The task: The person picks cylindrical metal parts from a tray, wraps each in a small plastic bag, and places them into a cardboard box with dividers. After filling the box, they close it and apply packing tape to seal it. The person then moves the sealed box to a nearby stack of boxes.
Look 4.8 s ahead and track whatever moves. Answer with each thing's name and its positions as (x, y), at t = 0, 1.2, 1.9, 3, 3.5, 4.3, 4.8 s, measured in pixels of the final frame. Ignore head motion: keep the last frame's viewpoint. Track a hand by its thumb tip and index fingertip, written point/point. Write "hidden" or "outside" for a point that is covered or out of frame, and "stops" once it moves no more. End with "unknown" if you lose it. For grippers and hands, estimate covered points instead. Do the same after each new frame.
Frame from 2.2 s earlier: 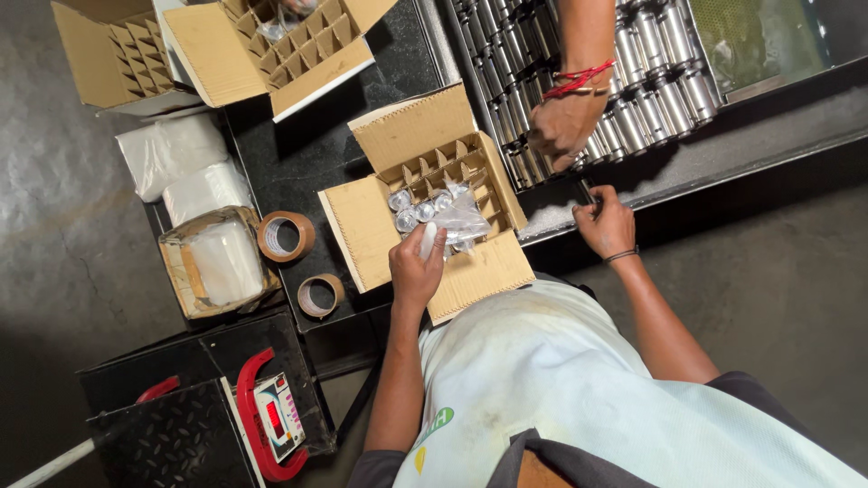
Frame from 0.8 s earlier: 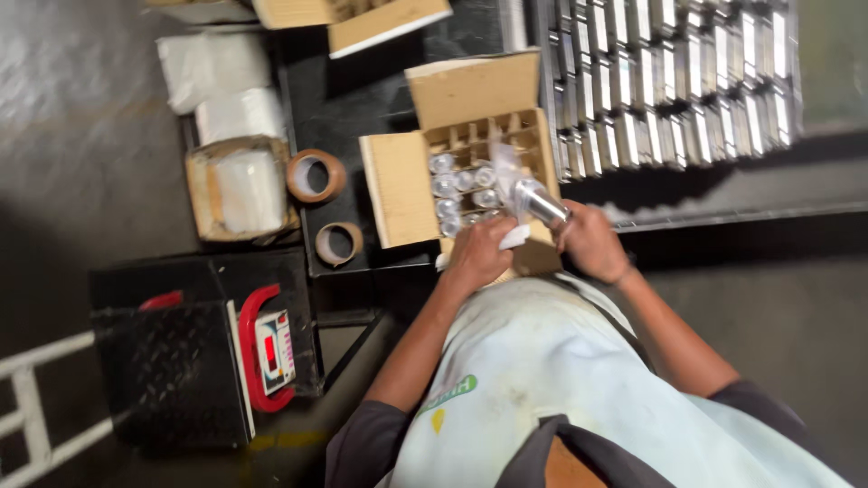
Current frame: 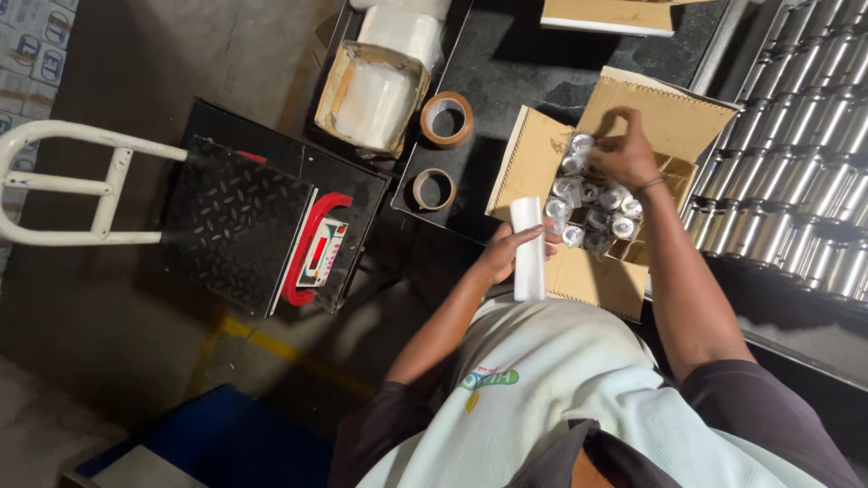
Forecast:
folded bundle of plastic bags: (529, 249) (584, 218) (527, 247) (545, 230) (595, 225) (525, 244) (546, 237)
shiny metal cylinder: hidden (795, 200) (633, 210) (606, 163) stops
shiny metal cylinder: hidden hidden hidden hidden (710, 239) (601, 176) (599, 186)
small clear plastic bag: hidden (623, 222) (616, 191) (610, 158) stops
small clear plastic bag: hidden hidden hidden (609, 217) (631, 225) (602, 176) (601, 180)
left hand: (540, 227)/(549, 222) (606, 221)/(592, 223) (543, 211)/(546, 222) (600, 237)/(592, 232) (614, 229)/(597, 224) (543, 210)/(542, 220) (559, 214)/(569, 211)
right hand: (590, 151)/(607, 120) (761, 206)/(768, 229) (621, 219)/(632, 203) (671, 258)/(703, 231) (719, 253)/(706, 273) (592, 182)/(594, 170) (575, 208)/(590, 202)

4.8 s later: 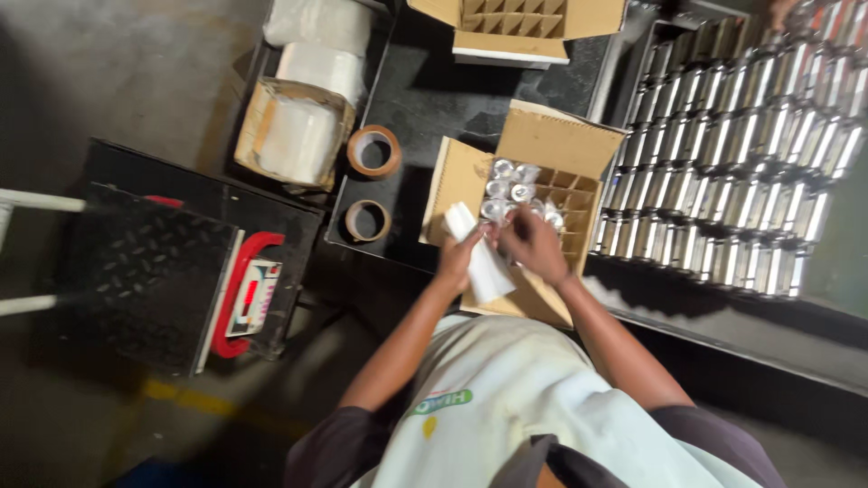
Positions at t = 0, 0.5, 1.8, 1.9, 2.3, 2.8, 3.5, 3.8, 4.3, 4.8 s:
folded bundle of plastic bags: (479, 252) (538, 255) (507, 271) (501, 269) (482, 254) (495, 251) (509, 256) (514, 257) (512, 248) (486, 242)
small clear plastic bag: hidden (529, 286) (529, 288) (527, 299) (523, 235) (520, 281) (542, 296) (525, 278) (547, 253) (524, 233)
left hand: (488, 229)/(496, 225) (555, 262)/(552, 250) (529, 287)/(523, 285) (523, 285)/(521, 288) (499, 258)/(493, 254) (519, 255)/(518, 259) (526, 289)/(519, 282) (533, 267)/(520, 276) (531, 262)/(526, 261) (500, 245)/(493, 243)
right hand: (501, 222)/(514, 216) (547, 271)/(549, 244) (524, 300)/(534, 254) (527, 302)/(532, 256) (570, 276)/(578, 244) (526, 281)/(526, 247) (536, 296)/(541, 283) (543, 273)/(557, 248) (549, 269)/(558, 234) (674, 217)/(728, 215)

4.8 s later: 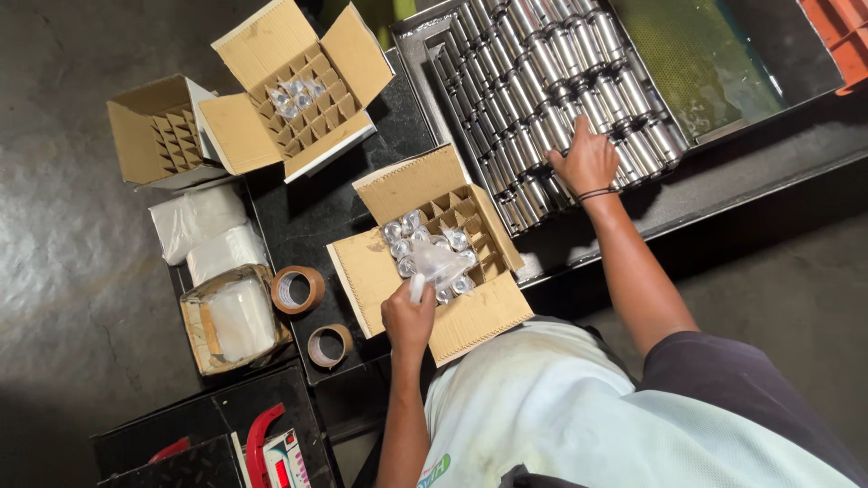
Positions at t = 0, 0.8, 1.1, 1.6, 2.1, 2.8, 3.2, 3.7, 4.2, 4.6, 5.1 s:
folded bundle of plastic bags: (416, 289) (457, 296) (449, 309) (435, 322) (440, 326) (432, 320) (445, 290) (419, 294) (418, 293) (427, 286) (443, 276)
shiny metal cylinder: hidden (479, 263) (466, 273) (498, 298) (450, 278) hidden hidden hidden hidden hidden hidden
shiny metal cylinder: hidden hidden hidden hidden hidden hidden hidden (583, 256) (610, 243) (609, 176) (477, 271)
small clear plastic bag: (439, 259) (437, 265) (461, 273) (484, 312) (450, 278) hidden hidden hidden hidden hidden hidden
small clear plastic bag: hidden hidden hidden hidden hidden hidden (469, 305) (449, 272) (447, 267) (455, 262) (457, 253)
left hand: (428, 283)/(424, 284) (468, 287)/(467, 286) (454, 280)/(462, 288) (447, 313)/(449, 326) (453, 322)/(452, 328) (413, 301)/(420, 286) (461, 286)/(461, 289) (431, 285)/(427, 296) (431, 281)/(428, 295) (440, 275)/(437, 287) (461, 271)/(463, 271)
right hand: (548, 153)/(583, 121) (483, 272)/(488, 274) (477, 276)/(471, 263) (498, 306)/(487, 286) (449, 292)/(441, 274) (429, 297)/(430, 286) (464, 294)/(452, 263) (570, 264)/(587, 250) (595, 240)/(618, 238) (574, 200)/(597, 187) (489, 280)/(488, 273)

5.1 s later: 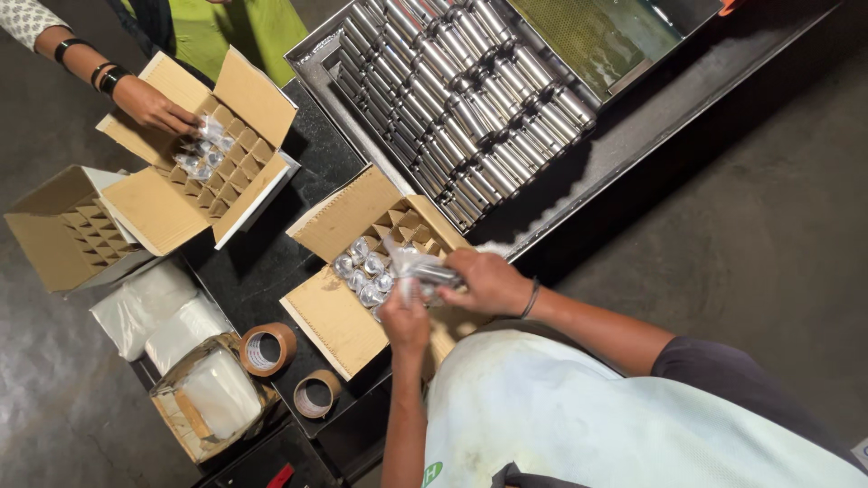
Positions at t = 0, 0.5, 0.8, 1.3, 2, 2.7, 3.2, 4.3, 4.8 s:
folded bundle of plastic bags: (406, 290) (404, 334) (405, 341) (409, 317) (395, 299) (423, 306) (416, 319) (398, 285) (361, 302)
small clear plastic bag: (411, 264) (443, 281) (445, 279) (449, 275) (455, 269) hidden hidden hidden hidden
small clear plastic bag: hidden hidden hidden hidden (417, 279) (434, 279) (442, 264) hidden (439, 282)
small clear plastic bag: hidden hidden hidden hidden hidden hidden hidden (451, 279) (405, 321)
left hand: (421, 281)/(424, 279) (384, 301)/(394, 307) (386, 309)/(392, 313) (393, 300)/(394, 289) (411, 295)/(407, 300) (420, 275)/(429, 277) (396, 284)/(403, 282) (422, 274)/(424, 277) (375, 292)/(378, 298)
right hand: (451, 281)/(449, 273) (457, 291)/(447, 273) (451, 280)/(446, 270) (421, 300)/(421, 285) (482, 229)/(486, 200) (444, 270)/(438, 261) (449, 268)/(441, 256) (450, 261)/(452, 252) (456, 221)/(448, 195)

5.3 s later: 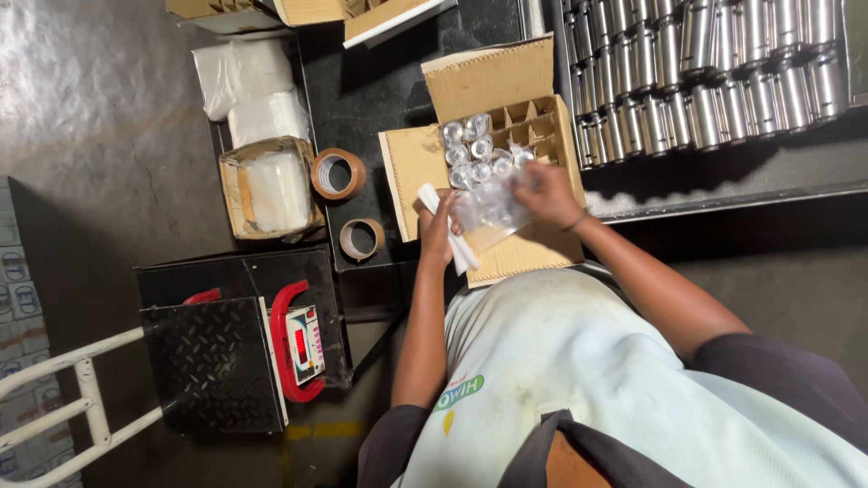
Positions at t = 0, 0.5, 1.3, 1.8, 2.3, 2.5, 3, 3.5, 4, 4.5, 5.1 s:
folded bundle of plastic bags: (448, 228) (513, 205) (508, 195) (474, 231) (464, 224) (485, 224) (465, 185) (505, 187) (476, 231) (483, 220) (489, 191)
shiny metal cylinder: hidden hidden (536, 189) (504, 142) stops
shiny metal cylinder: hidden hidden hidden hidden hidden hidden hidden (528, 181) (499, 119) stops
small clear plastic bag: hidden (537, 227) (515, 160) (495, 143) (503, 144) hidden hidden hidden hidden hidden hidden
small clear plastic bag: hidden hidden hidden hidden hidden (515, 184) (489, 170) (504, 161) (491, 121) stops
left hand: (451, 191)/(454, 194) (527, 207)/(525, 201) (518, 189)/(520, 183) (474, 195)/(478, 203) (467, 201)/(470, 189) (484, 191)/(487, 179) (485, 181)/(475, 189) (511, 177)/(512, 177) (469, 188)/(476, 199) (483, 193)/(487, 183) (509, 192)/(506, 197)
right hand: (513, 188)/(521, 182) (533, 218)/(531, 181) (554, 199)/(553, 184) (507, 153)/(509, 133) (482, 179)/(497, 167) (513, 175)/(518, 171) (612, 118)/(640, 91) (546, 193)/(546, 174) (496, 123)/(499, 107) (507, 164)/(514, 153) (563, 188)/(573, 162)

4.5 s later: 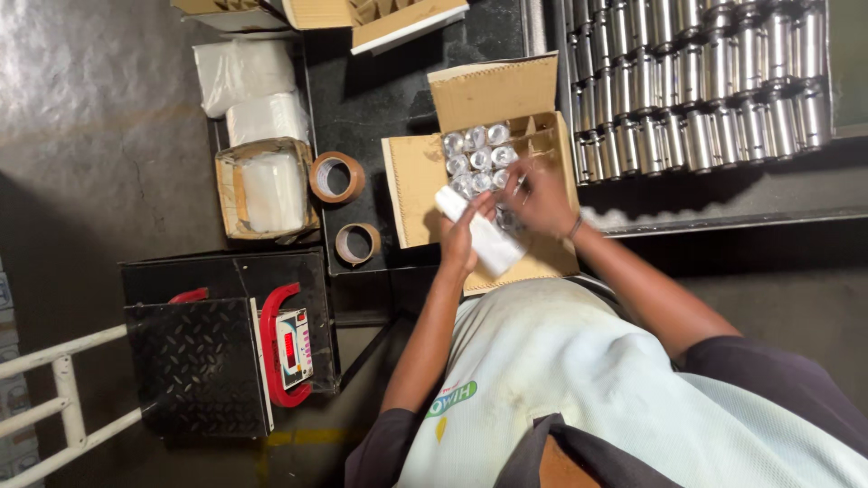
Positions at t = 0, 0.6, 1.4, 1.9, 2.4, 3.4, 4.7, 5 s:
folded bundle of plastic bags: (479, 230) (487, 202) (483, 228) (471, 251) (468, 231) (489, 211) (455, 259) (455, 259)
shiny metal cylinder: hidden hidden (523, 228) (524, 145) (525, 154) stops
shiny metal cylinder: hidden hidden hidden hidden hidden (698, 150) (544, 124) (504, 133)
small clear plastic bag: hidden (520, 197) (519, 228) (520, 148) hidden hidden hidden hidden
small clear plastic bag: hidden hidden hidden hidden (504, 206) (532, 194) (528, 114) (501, 134)
left hand: (480, 204)/(484, 194) (507, 204)/(503, 208) (487, 194)/(493, 201) (474, 218)/(479, 213) (477, 202)/(479, 191) (508, 208)/(500, 210) (452, 221)/(457, 229) (451, 223)/(454, 230)
right hand: (506, 177)/(513, 166) (559, 202)/(570, 178) (527, 207)/(520, 196) (512, 153)/(529, 129) (507, 193)/(513, 197) (655, 173)/(690, 160) (532, 143)/(538, 123) (500, 125)/(509, 116)

